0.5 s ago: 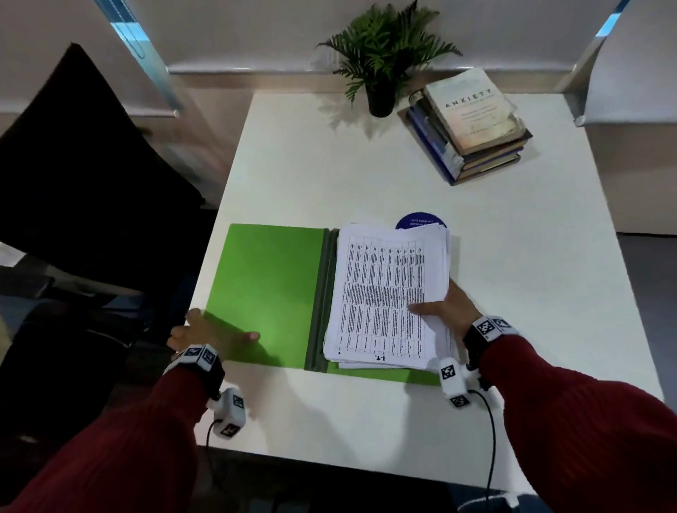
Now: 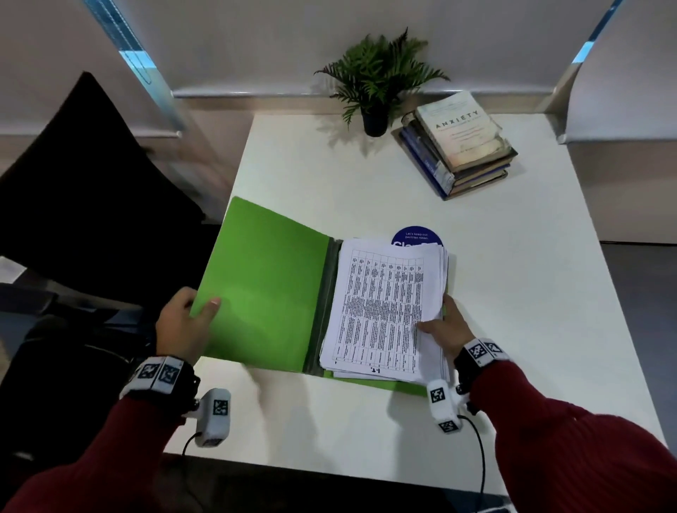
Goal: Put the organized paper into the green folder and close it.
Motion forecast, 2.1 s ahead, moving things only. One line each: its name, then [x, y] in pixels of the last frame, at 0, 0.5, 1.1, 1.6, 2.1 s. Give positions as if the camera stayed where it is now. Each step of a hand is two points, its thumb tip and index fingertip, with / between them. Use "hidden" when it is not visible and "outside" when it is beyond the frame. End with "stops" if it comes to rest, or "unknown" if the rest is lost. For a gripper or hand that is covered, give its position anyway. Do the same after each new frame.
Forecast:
green folder: [317, 301] [356, 304] [379, 314] [368, 311] [358, 294]
left hand: [215, 301]/[205, 310] [339, 309]/[321, 314] [421, 364]/[426, 355] [397, 392]/[380, 338] [382, 360]/[370, 318]
right hand: [417, 327]/[430, 295] [400, 325]/[416, 288] [420, 334]/[425, 325] [424, 333]/[422, 314] [410, 320]/[412, 309]

